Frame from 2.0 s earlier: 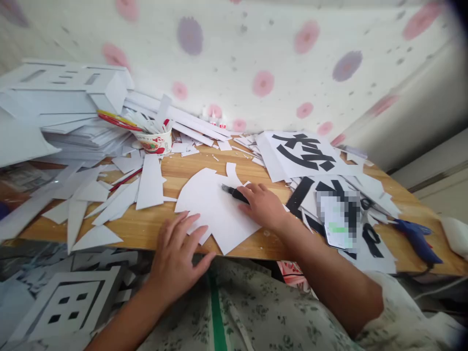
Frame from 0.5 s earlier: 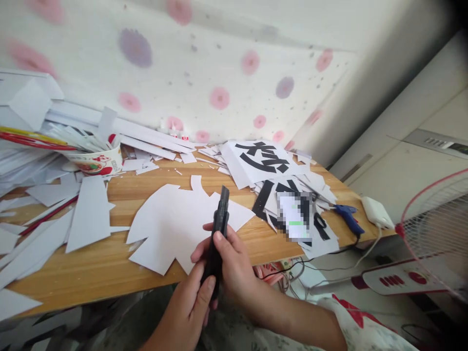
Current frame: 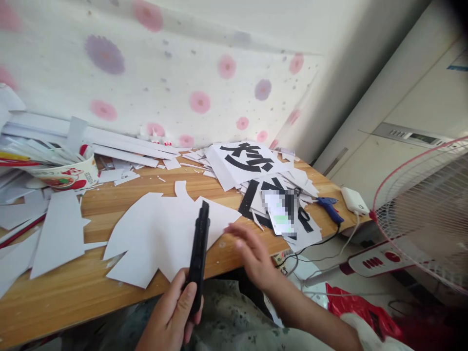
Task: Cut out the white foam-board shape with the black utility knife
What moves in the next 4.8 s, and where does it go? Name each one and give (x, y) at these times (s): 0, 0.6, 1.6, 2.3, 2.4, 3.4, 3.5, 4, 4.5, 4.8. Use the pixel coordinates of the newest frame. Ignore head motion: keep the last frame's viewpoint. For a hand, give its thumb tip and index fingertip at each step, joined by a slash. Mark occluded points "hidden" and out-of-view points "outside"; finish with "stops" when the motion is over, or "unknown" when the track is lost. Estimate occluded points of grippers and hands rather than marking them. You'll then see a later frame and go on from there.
black utility knife: (197, 258) hidden (220, 252) (207, 252) (207, 254) (211, 277) (215, 279) (222, 295) (253, 288) (253, 217)
right hand: (239, 241)/(232, 227) (294, 226)/(290, 223) (190, 251)/(187, 237) (188, 255)/(177, 246) (186, 257)/(175, 247) (199, 272)/(181, 259) (202, 276)/(184, 261) (208, 286)/(190, 269) (222, 289)/(217, 266) (229, 221)/(227, 212)

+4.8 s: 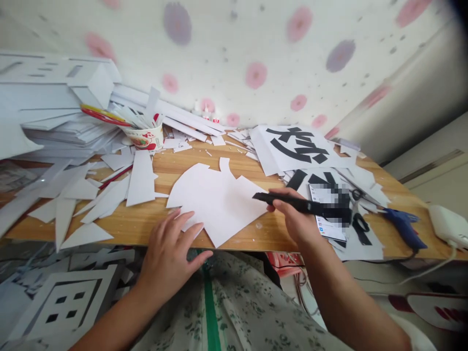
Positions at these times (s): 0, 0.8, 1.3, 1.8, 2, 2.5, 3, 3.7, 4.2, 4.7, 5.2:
black utility knife: (301, 205) (291, 247) (234, 203) (235, 209) (232, 208) (230, 218) (229, 222) (233, 227) (237, 233) (237, 241) (240, 263)
large white foam-board sheet: (218, 200) (223, 212) (224, 216) (218, 216) (214, 215) (212, 206) stops
left hand: (206, 244)/(202, 227) (184, 207)/(190, 200) (207, 249)/(196, 218) (191, 237)/(197, 216) (192, 236)/(196, 214) (189, 234)/(197, 215) (187, 233)/(196, 215) (187, 234)/(197, 215) (187, 233)/(197, 216) (189, 233)/(197, 215) (188, 237)/(197, 216)
right hand: (272, 202)/(270, 194) (261, 253)/(255, 245) (209, 207)/(205, 198) (209, 210)/(204, 200) (208, 211)/(202, 201) (208, 214)/(199, 205) (208, 216)/(199, 208) (212, 221)/(202, 212) (216, 226)/(206, 217) (218, 231)/(206, 219) (219, 242)/(214, 229)

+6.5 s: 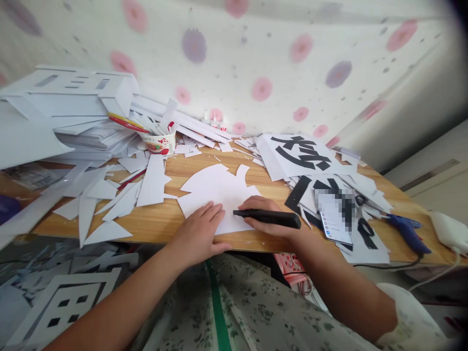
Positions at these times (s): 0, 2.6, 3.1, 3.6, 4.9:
black utility knife: (268, 216) (314, 239) (302, 227) (317, 232) (288, 230)
large white foam-board sheet: (219, 195) (216, 197) (216, 197) (219, 205) (223, 200)
right hand: (246, 219)/(238, 211) (283, 229)/(281, 217) (277, 217)/(276, 209) (300, 222)/(294, 217) (278, 221)/(268, 222)

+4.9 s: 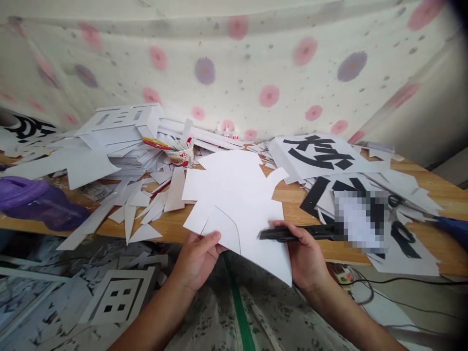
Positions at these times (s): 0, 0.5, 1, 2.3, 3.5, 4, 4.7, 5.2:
black utility knife: (300, 233) (304, 233) (303, 234) (329, 222) (325, 218) (347, 227) (333, 224) (331, 224)
large white foam-board sheet: (238, 205) (237, 206) (233, 204) (274, 181) (248, 199) (258, 198) (249, 202) (240, 204)
small white foam-board cutout: (222, 229) (224, 230) (222, 236) (212, 224) hidden hidden hidden hidden
left hand: (223, 231)/(219, 211) (222, 235)/(219, 210) (221, 236)/(215, 211) (219, 224)/(219, 225) (231, 223)/(231, 226) (232, 225)/(236, 225) (200, 199)/(201, 196) (205, 213)/(201, 207)
right hand: (288, 224)/(279, 225) (292, 225)/(283, 227) (289, 231)/(282, 229) (311, 214)/(305, 211) (312, 217)/(306, 216) (328, 220)/(319, 220) (318, 220)/(309, 220) (317, 219)/(307, 217)

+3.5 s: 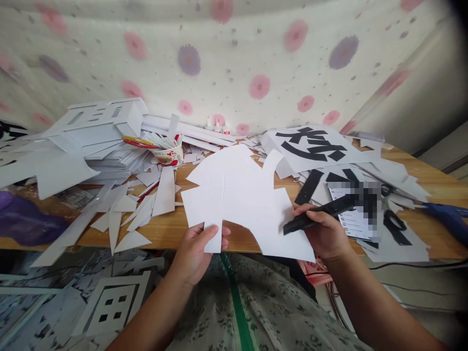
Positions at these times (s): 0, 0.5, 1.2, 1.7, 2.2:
black utility knife: (320, 214) (342, 221) (328, 219) stops
large white foam-board sheet: (241, 197) (255, 195) (247, 198) (234, 203) (232, 198)
left hand: (223, 225)/(223, 229) (225, 227)/(229, 227) (188, 202)/(190, 198) (194, 217)/(190, 210) (193, 218)/(190, 211)
right hand: (307, 213)/(301, 213) (323, 215)/(314, 216) (313, 216)/(304, 216) (313, 215)/(302, 214) (316, 214)/(306, 213)

